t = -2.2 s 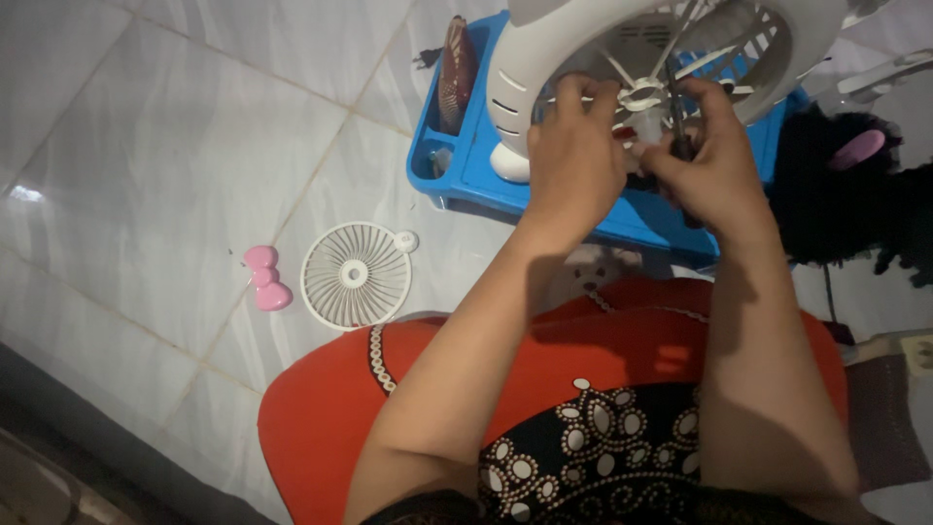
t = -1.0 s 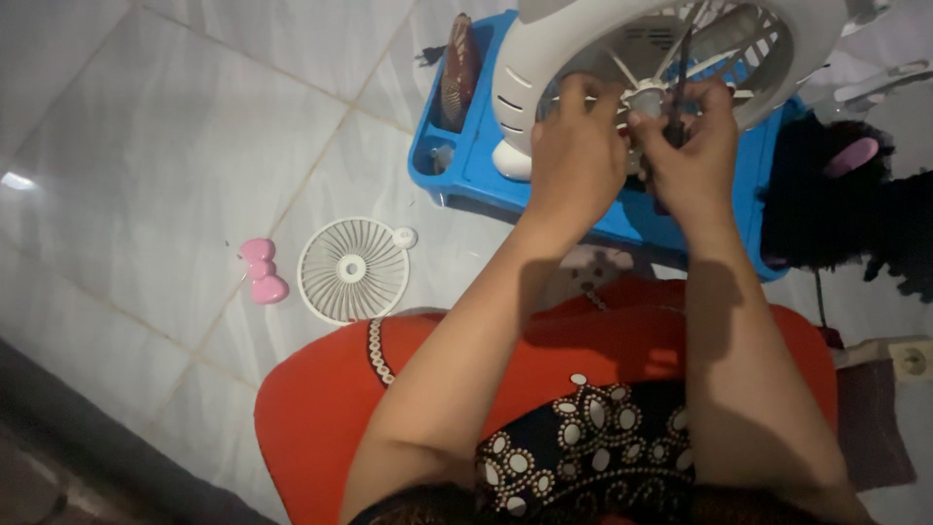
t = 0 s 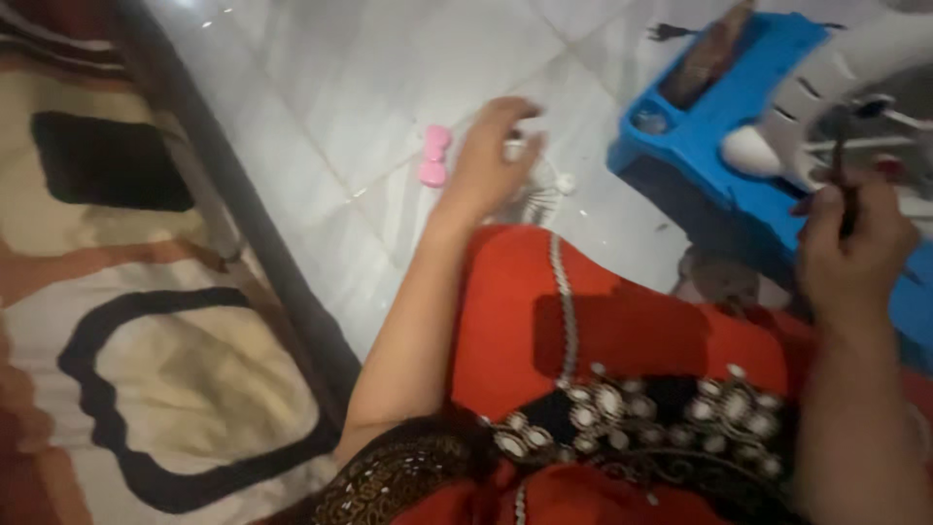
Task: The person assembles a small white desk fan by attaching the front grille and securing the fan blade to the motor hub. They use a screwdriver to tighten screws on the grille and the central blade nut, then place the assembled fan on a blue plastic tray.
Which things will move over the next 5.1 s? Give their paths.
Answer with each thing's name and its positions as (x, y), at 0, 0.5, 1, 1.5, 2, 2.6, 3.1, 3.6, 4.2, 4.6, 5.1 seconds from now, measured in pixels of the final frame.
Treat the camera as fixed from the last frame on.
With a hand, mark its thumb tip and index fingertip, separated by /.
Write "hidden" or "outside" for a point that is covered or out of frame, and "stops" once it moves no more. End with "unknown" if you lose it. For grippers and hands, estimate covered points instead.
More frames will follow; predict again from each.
purple-handled screwdriver: (844, 190) (705, 235) (730, 230) (831, 243) (906, 252) (878, 261) (877, 260) (870, 263) (868, 252) (866, 254) (842, 258)
small metal screw: hidden hidden hidden hidden (866, 137) (850, 145) (858, 147) (871, 152) (883, 136) (886, 135) (889, 146)
left hand: (536, 145)/(534, 118) (446, 170)/(445, 164) (447, 153)/(447, 152) (788, 59)/(794, 38) (851, 134)/(857, 123) (839, 142)/(848, 132) (850, 147)/(859, 137) (860, 151)/(871, 131) (878, 148)/(882, 114) (879, 151)/(880, 117) (874, 165)/(877, 125)
right hand: (829, 181)/(828, 181) (688, 232)/(698, 219) (713, 231)/(717, 216) (827, 265)/(843, 217) (888, 283)/(916, 251) (864, 279)/(886, 248) (861, 282)/(885, 252) (862, 282)/(873, 253) (857, 273)/(871, 243) (856, 275)/(864, 247) (836, 277)/(841, 251)

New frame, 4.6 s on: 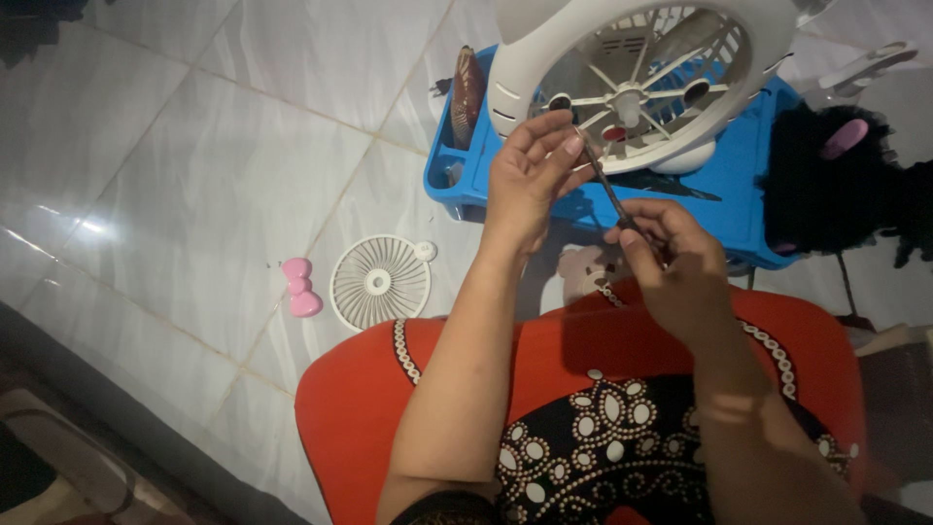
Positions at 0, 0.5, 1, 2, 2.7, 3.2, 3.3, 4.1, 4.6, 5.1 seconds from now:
purple-handled screwdriver: (622, 216) (613, 226) (631, 217) (648, 193) (652, 199) (655, 183) (655, 182) (664, 185) (671, 198) (669, 184)
left hand: (576, 142)/(570, 116) (582, 152)/(573, 122) (574, 153)/(563, 127) (595, 163)/(581, 102) (590, 161)/(581, 104) (624, 173)/(618, 141) (637, 176)/(633, 160) (661, 157)/(667, 162) (679, 175)/(684, 161) (679, 193)/(693, 166)
right hand: (625, 236)/(620, 210) (617, 243)/(611, 220) (633, 235)/(634, 211) (650, 202)/(652, 183) (661, 191)/(649, 173) (666, 180)/(660, 160) (670, 178)/(664, 156) (674, 241)/(709, 200) (660, 251)/(718, 201) (671, 234)/(732, 183)

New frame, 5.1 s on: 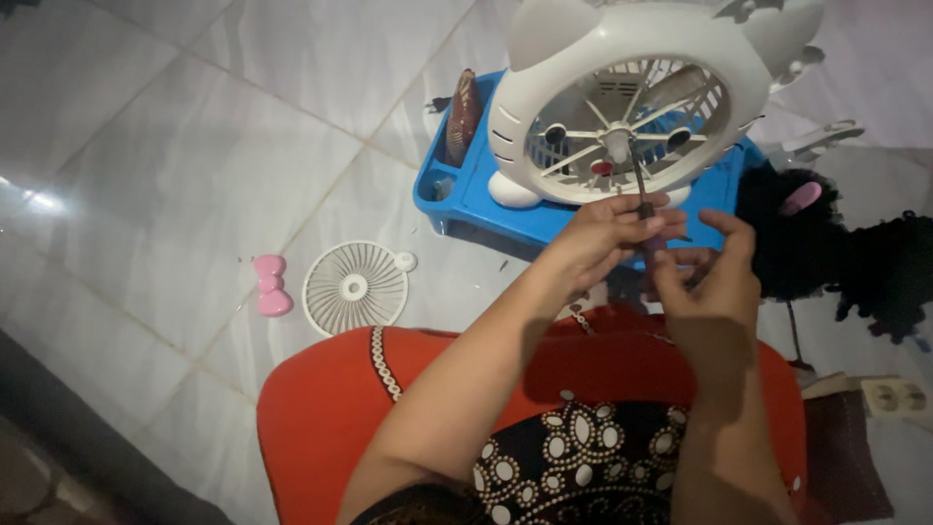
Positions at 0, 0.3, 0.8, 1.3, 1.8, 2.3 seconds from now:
left hand: (655, 223)/(666, 200) (659, 217)/(657, 199) (652, 217)/(660, 199) (644, 217)/(654, 197) (639, 215)/(656, 193) (649, 213)/(648, 192)
right hand: (650, 255)/(703, 216) (639, 262)/(684, 228) (624, 257)/(675, 222) (640, 240)/(667, 218) (640, 239)/(664, 245) (633, 243)/(673, 235)

